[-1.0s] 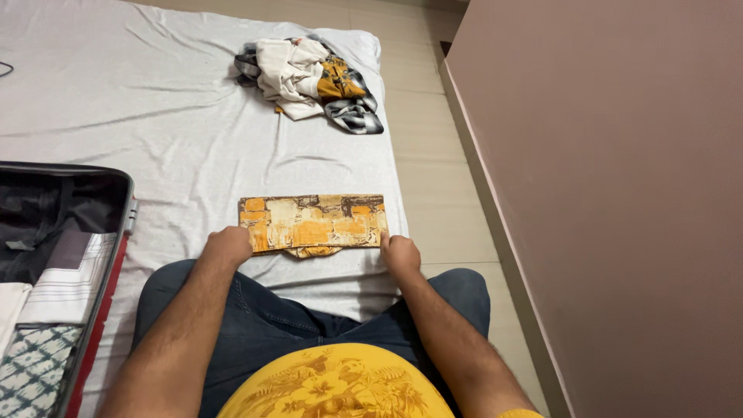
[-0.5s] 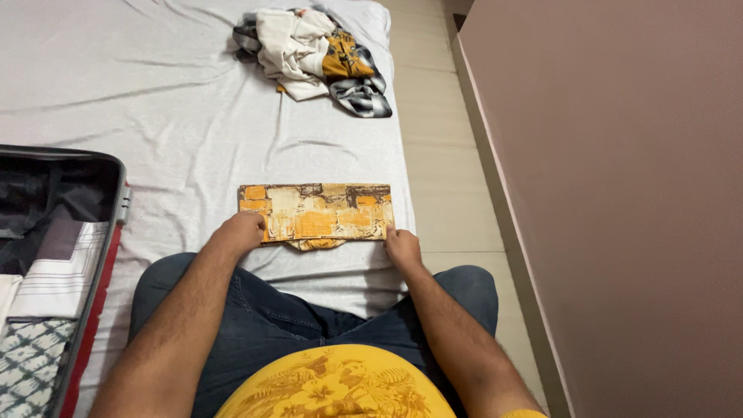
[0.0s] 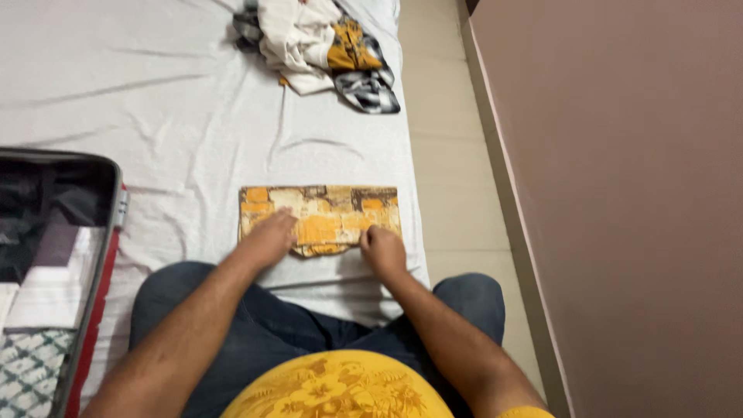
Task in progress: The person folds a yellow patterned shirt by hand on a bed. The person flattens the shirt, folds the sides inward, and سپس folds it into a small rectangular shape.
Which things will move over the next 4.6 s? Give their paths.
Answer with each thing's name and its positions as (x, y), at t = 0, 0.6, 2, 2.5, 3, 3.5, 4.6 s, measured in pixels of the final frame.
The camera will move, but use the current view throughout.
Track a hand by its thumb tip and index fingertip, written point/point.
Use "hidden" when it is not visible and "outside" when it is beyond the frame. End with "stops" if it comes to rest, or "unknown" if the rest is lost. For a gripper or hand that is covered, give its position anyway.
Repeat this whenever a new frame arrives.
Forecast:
left hand: (294, 237)/(295, 218) (308, 227)/(309, 202) (252, 229)/(242, 203) (241, 251)/(227, 215) (244, 244)/(228, 223) (252, 230)/(246, 201) (239, 254)/(243, 257)
right hand: (364, 235)/(368, 244) (313, 225)/(318, 201) (376, 217)/(391, 197) (382, 230)/(396, 216) (386, 233)/(398, 234) (382, 229)/(396, 234) (396, 234)/(396, 233)

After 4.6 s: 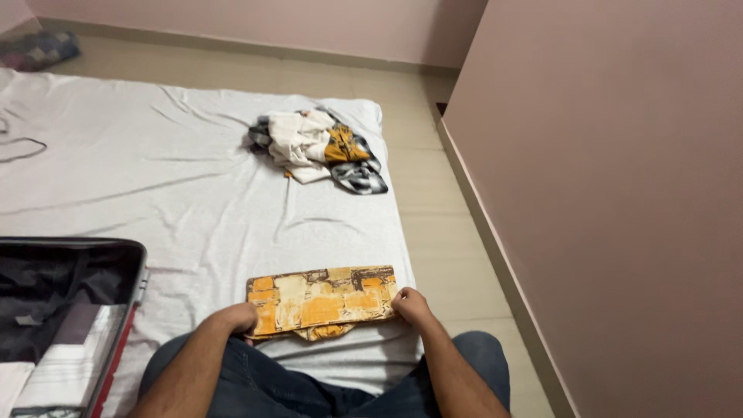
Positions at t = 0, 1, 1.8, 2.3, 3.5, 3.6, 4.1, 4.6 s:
yellow patterned shirt: (323, 301) (325, 308) (343, 278) (347, 278) (347, 279) (345, 278) (331, 276) (334, 280)
left hand: (252, 328)/(255, 330) (262, 324)/(270, 309) (288, 292)/(285, 272) (290, 299)/(292, 270) (300, 293)/(294, 272) (304, 288)/(300, 271) (314, 282)/(313, 278) (302, 294)/(292, 276)
right hand: (395, 298)/(395, 298) (387, 302)/(386, 288) (400, 285)/(408, 267) (408, 278)/(411, 258) (391, 271)/(396, 242) (383, 271)/(386, 240) (336, 280)/(330, 248) (347, 292)/(337, 263)

